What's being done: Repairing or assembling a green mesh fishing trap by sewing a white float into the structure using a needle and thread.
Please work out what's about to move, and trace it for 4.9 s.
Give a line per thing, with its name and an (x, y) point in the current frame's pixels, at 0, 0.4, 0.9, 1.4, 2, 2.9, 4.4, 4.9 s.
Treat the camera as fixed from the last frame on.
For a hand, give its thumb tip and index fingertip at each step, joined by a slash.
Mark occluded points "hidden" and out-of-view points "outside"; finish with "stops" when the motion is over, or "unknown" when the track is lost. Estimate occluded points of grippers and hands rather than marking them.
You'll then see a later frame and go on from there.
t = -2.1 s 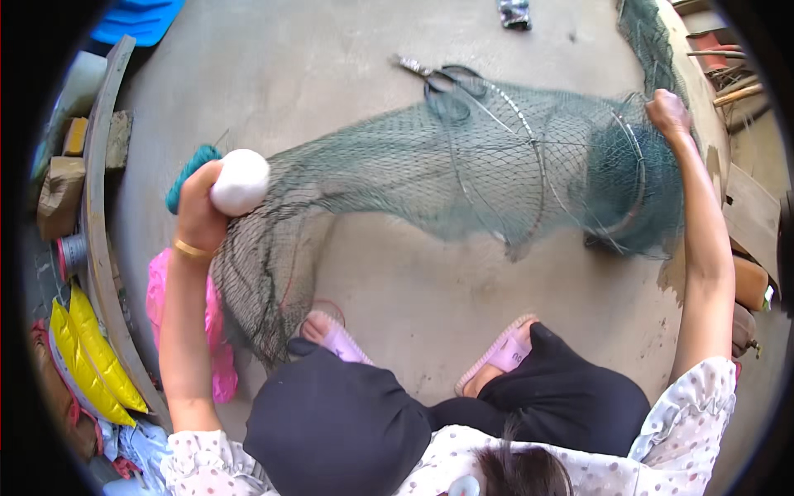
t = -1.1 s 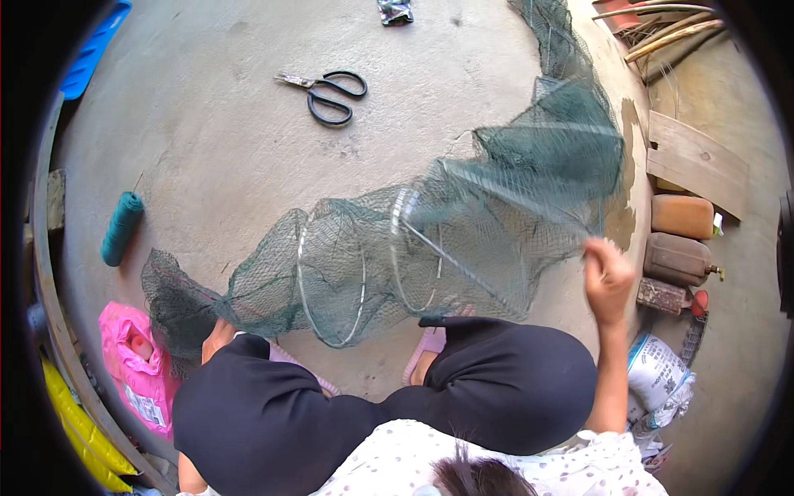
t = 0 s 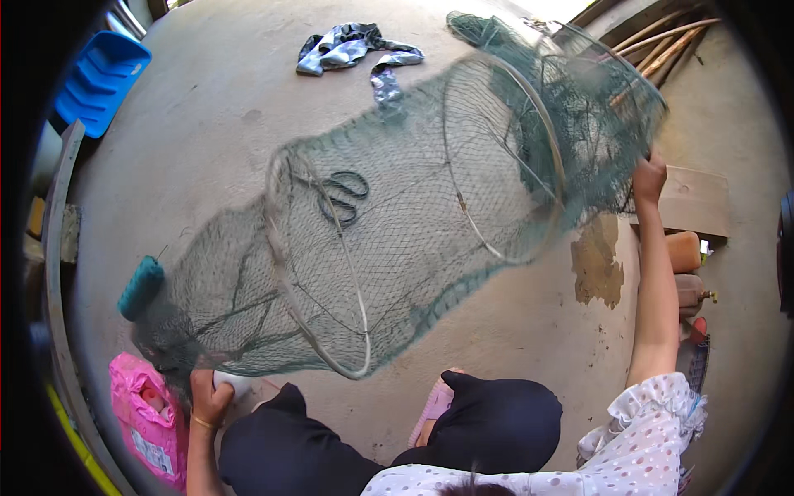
green mesh fishing trap: (478, 174) (410, 248) (429, 242) (438, 240) (411, 269) (411, 244) (293, 278) (282, 283)
white float: (231, 384) (240, 395) (237, 408) (228, 409) (211, 419) (271, 362) (262, 342) (278, 340)
needle with green thread: (161, 249) (161, 249) (161, 249) (161, 249) (161, 249) (161, 249) (161, 249) (158, 267)
left hand: (227, 387)/(227, 367) (236, 393)/(236, 383) (231, 408)/(231, 402) (228, 399)/(230, 393) (205, 421)/(207, 416) (261, 364)/(267, 346) (251, 350)/(242, 326) (258, 349)/(256, 339)
right hand: (634, 146)/(640, 140) (559, 194)/(565, 188) (565, 159)/(573, 144) (609, 226)/(611, 236) (570, 158)/(575, 161) (527, 168)/(535, 166) (231, 268)/(230, 265) (174, 263)/(173, 264)

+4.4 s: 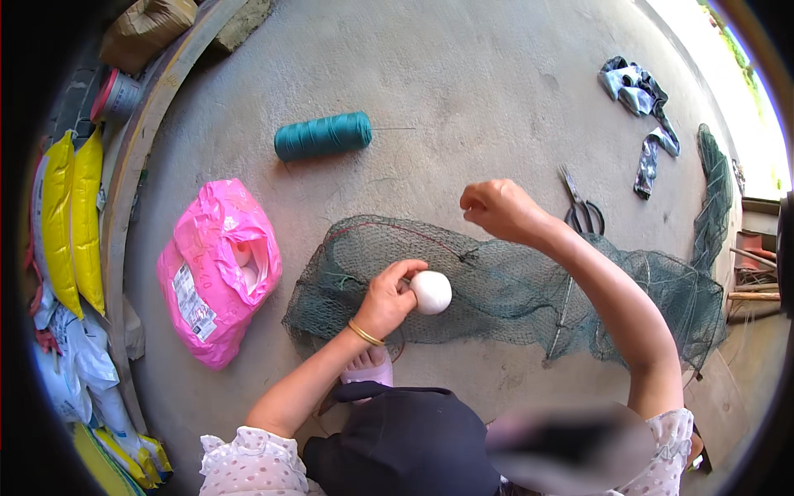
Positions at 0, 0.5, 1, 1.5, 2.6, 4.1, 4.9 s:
green mesh fishing trap: (558, 298) (539, 288) (539, 288) (539, 288) (572, 279) (532, 304) (583, 354)
white float: (429, 293) (423, 288) (342, 363) stops
needle with green thread: (392, 128) (374, 137) (483, 189) (648, 467) hidden hidden (479, 367)
left hand: (415, 294)/(423, 266) (408, 289)/(412, 278) (404, 281)/(417, 260) (529, 305)/(544, 291) (311, 249)/(314, 243) (302, 284)/(308, 263) (529, 327)/(541, 322)
right hand: (469, 213)/(466, 207) (388, 143)/(379, 142) (486, 144)/(470, 151) (659, 460)/(652, 460) (658, 314)/(658, 313) (705, 329)/(704, 330) (490, 381)/(485, 377)

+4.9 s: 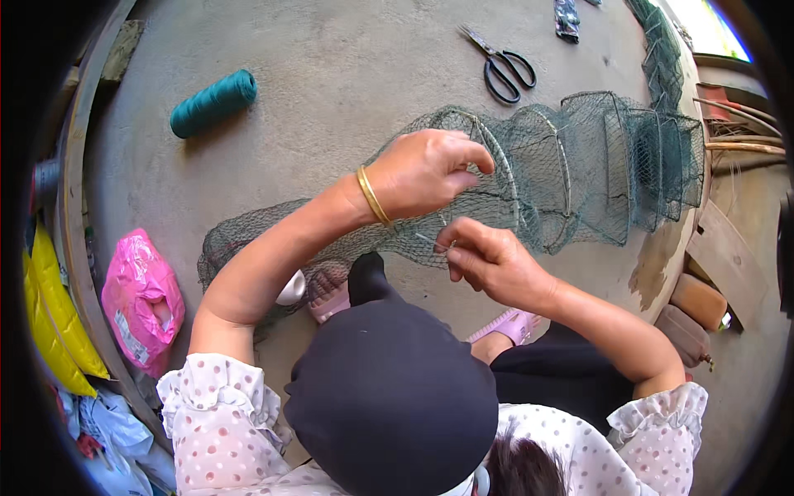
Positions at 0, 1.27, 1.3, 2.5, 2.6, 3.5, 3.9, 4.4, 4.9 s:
green mesh fishing trap: (540, 176) (518, 190) stops
needle with green thread: (428, 241) (463, 234) (463, 234) (445, 233) (444, 232) (445, 228) (448, 229) (450, 233) (443, 233)
left hand: (470, 178)/(482, 168) (441, 197)/(443, 190) (441, 197)/(443, 190) (435, 194)/(437, 189) unknown
right hand: (450, 254)/(444, 252) (478, 250)/(471, 245) (478, 249)/(471, 244) (459, 247)/(448, 246) (459, 248)/(448, 246) (455, 244)/(443, 243) (459, 244)/(445, 244) (460, 247)/(447, 247) (452, 244)/(441, 239)

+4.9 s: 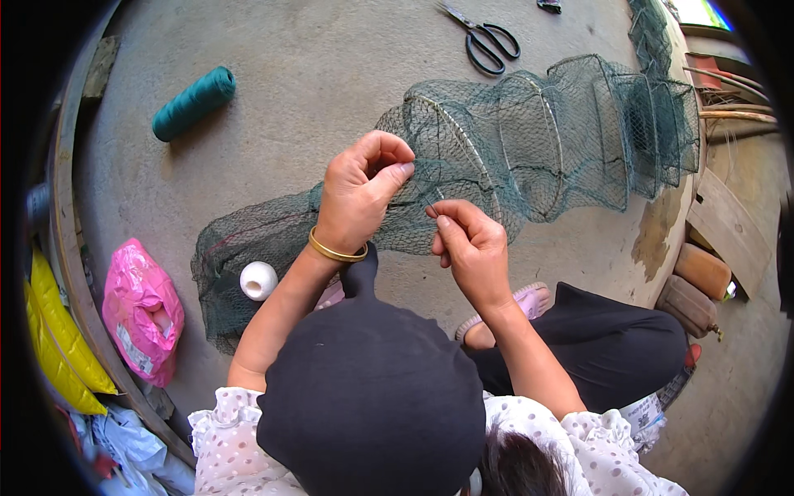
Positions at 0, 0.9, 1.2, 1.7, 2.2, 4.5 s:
green mesh fishing trap: (509, 149) (502, 153) (507, 139) (472, 169) (475, 148) (492, 146)
needle with green thread: (433, 208) (427, 213) (414, 157) (394, 68) (418, 32) hidden
left hand: (409, 167)/(411, 161) (414, 171)/(417, 166) (405, 172)/(416, 167) (417, 100)/(412, 104) (392, 155)/(392, 138) (373, 198)/(378, 200)
right hand: (444, 220)/(431, 215) (435, 229)/(425, 219) (429, 178)/(438, 174) (400, 65)/(411, 63) outside unknown

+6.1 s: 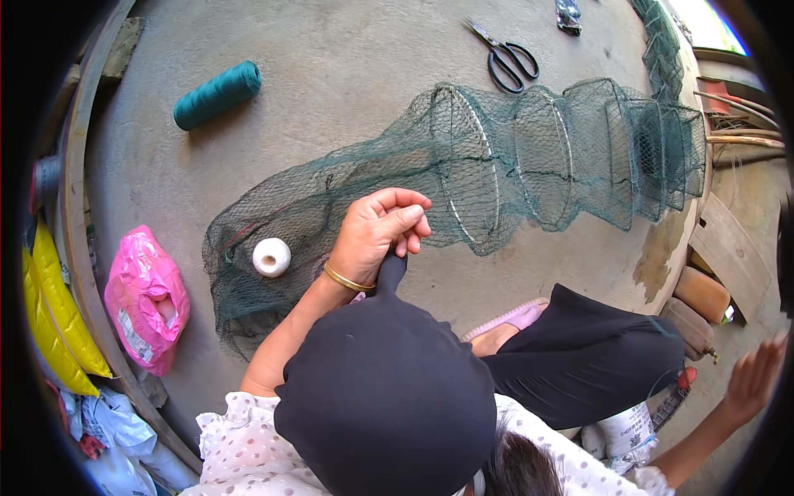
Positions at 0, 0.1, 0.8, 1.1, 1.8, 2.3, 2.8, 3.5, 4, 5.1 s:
needle with green thread: hidden hidden (689, 396) (642, 367) (465, 263) (513, 252) (469, 219) (477, 200) (485, 182) (422, 193)
left hand: (418, 208)/(425, 205) (440, 207)/(448, 203) (434, 207)/(453, 226) (421, 207)/(434, 230) (412, 201)/(421, 220) (407, 222)/(420, 229) (371, 209)/(386, 208) (405, 211)/(408, 206) (344, 179)/(353, 187) (364, 209)/(375, 221)

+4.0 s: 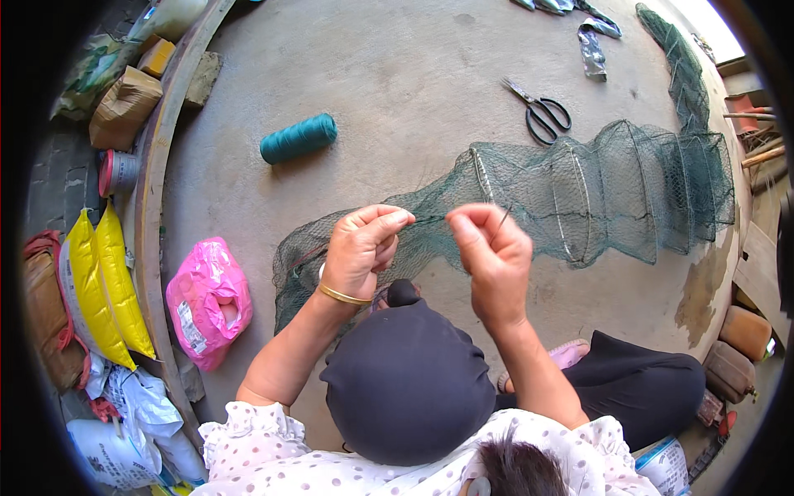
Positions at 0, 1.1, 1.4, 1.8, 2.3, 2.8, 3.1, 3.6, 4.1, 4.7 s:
needle with green thread: (505, 217) (462, 230) (465, 230) (470, 229) (466, 231) (463, 234) (461, 235) (491, 247) (477, 215) (456, 171)
left hand: (401, 215)/(408, 221) (416, 238)/(424, 248) (410, 239)/(418, 250) (415, 230)/(420, 236) (427, 251)/(432, 265) (432, 256)/(437, 272) (435, 258)/(438, 275) (435, 259)/(439, 264) (440, 253)/(445, 245) (428, 225)/(431, 221)
right hand: (455, 220)/(452, 220) (432, 245)/(418, 223) (424, 241)/(415, 237) (445, 243)/(439, 244) (446, 250)/(431, 229) (435, 258)/(414, 230) (427, 253)/(414, 247) (450, 251)/(443, 247) (458, 258)/(458, 256) (444, 194)/(434, 195)

